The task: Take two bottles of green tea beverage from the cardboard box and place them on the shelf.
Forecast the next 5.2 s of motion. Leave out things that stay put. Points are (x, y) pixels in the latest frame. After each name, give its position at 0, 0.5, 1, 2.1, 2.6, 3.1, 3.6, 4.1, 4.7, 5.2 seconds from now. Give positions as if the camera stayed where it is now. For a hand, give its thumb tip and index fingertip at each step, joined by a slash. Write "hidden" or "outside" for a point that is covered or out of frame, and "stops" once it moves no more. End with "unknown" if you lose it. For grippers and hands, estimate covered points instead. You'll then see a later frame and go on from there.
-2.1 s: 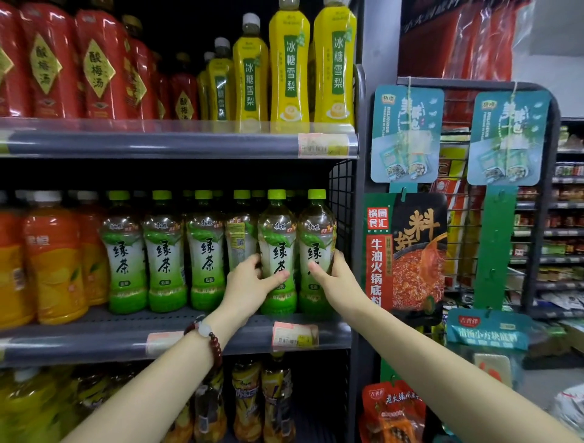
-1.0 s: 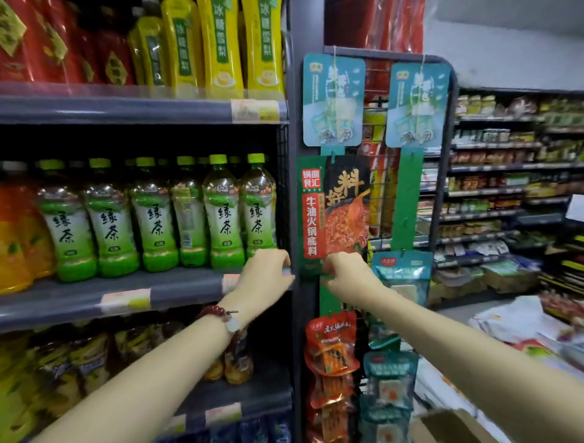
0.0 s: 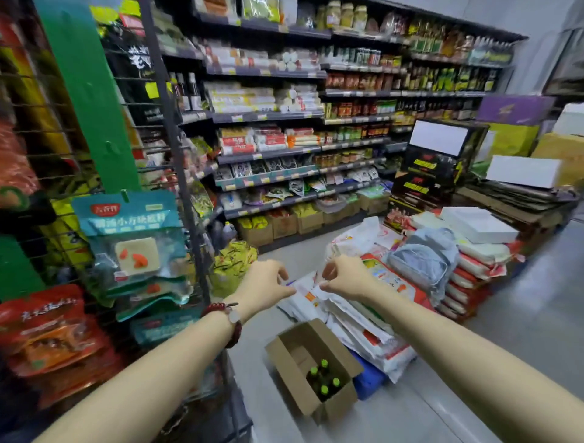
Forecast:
green tea bottle with green cap: (313, 379) (313, 379) (313, 379) (315, 379) (312, 373) (312, 373) (312, 335) (317, 244) (303, 178) (191, 201)
green tea bottle with green cap: (325, 372) (325, 372) (325, 372) (324, 374) (323, 371) (322, 371) (325, 332) (334, 245) (325, 177) (232, 195)
left hand: (297, 286)/(285, 279) (322, 265)/(313, 264) (322, 317)/(315, 317) (315, 372)/(313, 363) (316, 361)/(309, 356) (316, 362)/(312, 357) (318, 324)/(313, 321) (324, 232)/(320, 230) (307, 143)/(302, 141) (190, 132)/(183, 132)
right hand: (323, 282)/(327, 277) (337, 266)/(338, 265) (336, 314)/(336, 313) (322, 366)/(323, 359) (318, 360)/(320, 357) (317, 363)/(317, 359) (320, 327)/(320, 321) (325, 233)/(330, 230) (308, 145)/(307, 143) (194, 141)/(192, 139)

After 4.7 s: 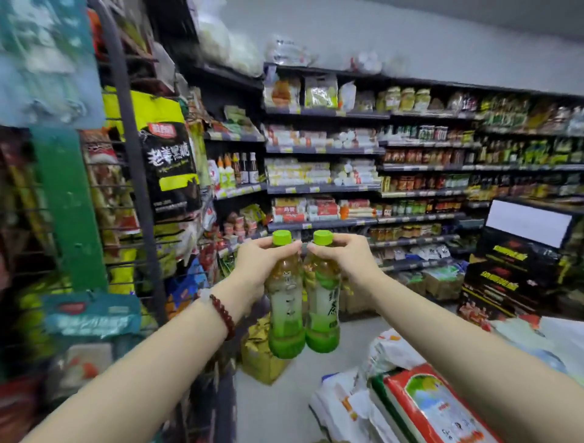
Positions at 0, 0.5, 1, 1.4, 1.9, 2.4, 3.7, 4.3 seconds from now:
green tea bottle with green cap: (286, 297) (80, 348) outside outside outside outside outside outside
green tea bottle with green cap: (322, 293) (157, 331) outside outside outside outside outside outside
left hand: (303, 248)/(298, 245) (120, 254)/(116, 251) outside outside outside outside outside outside
right hand: (306, 250)/(307, 246) (129, 261)/(140, 253) outside outside outside outside outside outside

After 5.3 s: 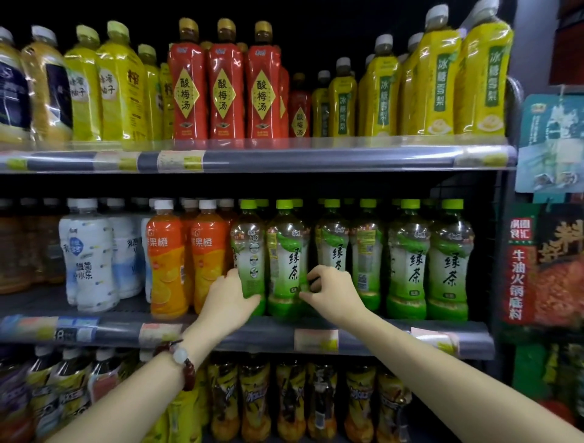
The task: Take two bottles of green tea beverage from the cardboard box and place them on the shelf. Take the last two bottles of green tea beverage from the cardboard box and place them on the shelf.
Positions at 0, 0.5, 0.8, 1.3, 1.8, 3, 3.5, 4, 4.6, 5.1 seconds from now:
left hand: (259, 289)/(248, 274) (391, 327)/(388, 316) (517, 397)/(510, 382) outside outside outside outside outside outside outside
right hand: (298, 290)/(308, 272) (412, 321)/(411, 310) (540, 388)/(542, 380) outside outside outside outside outside outside outside

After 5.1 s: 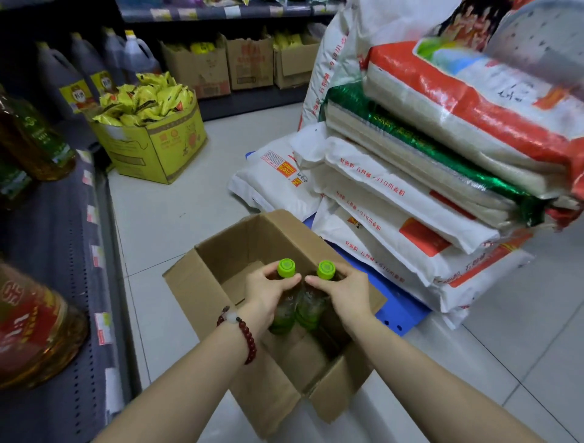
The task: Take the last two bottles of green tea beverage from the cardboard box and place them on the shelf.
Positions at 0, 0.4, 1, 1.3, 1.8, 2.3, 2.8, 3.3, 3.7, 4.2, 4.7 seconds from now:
green tea bottle with green cap: (284, 298) (265, 44) hidden hidden hidden hidden hidden hidden hidden hidden hidden
green tea bottle with green cap: (316, 297) outside hidden hidden hidden hidden hidden hidden hidden hidden hidden
left hand: (303, 278)/(290, 261) (315, 33)/(297, 3) unknown
right hand: (304, 281)/(314, 268) (327, 2)/outside unknown

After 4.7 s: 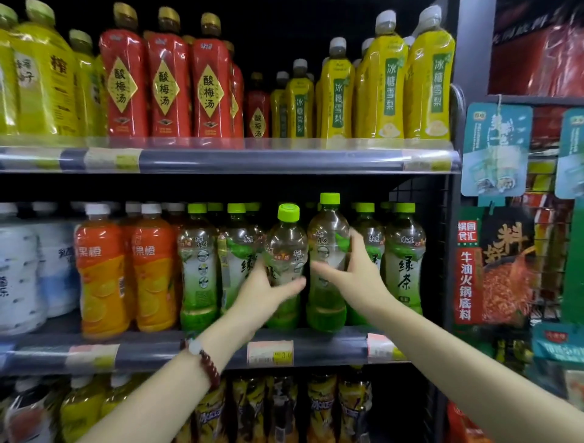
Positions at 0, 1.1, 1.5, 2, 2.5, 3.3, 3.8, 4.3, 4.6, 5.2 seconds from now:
left hand: (308, 276)/(280, 248) (288, 291)/(262, 265) (289, 289)/(260, 264) (287, 291)/(260, 265) (261, 277)/(259, 267) (211, 281)/(193, 276) (208, 289)/(190, 277) (213, 291)/(186, 277) (206, 295)/(187, 279) (379, 288)/(339, 265)
right hand: (308, 263)/(340, 226) (311, 291)/(331, 259) (314, 288)/(331, 268) (312, 288)/(337, 266) (305, 290)/(313, 264) (232, 280)/(259, 260) (225, 283)/(258, 267) (227, 282)/(261, 269) (256, 287)/(269, 276) (403, 279)/(417, 269)

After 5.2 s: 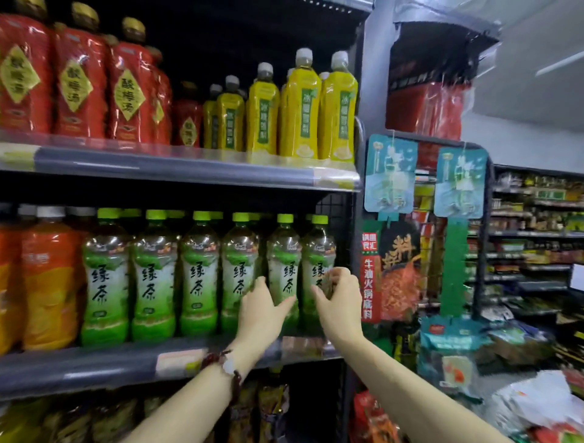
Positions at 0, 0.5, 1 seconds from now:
right hand: (314, 283)/(327, 274) (305, 289)/(322, 268) (309, 296)/(322, 273)

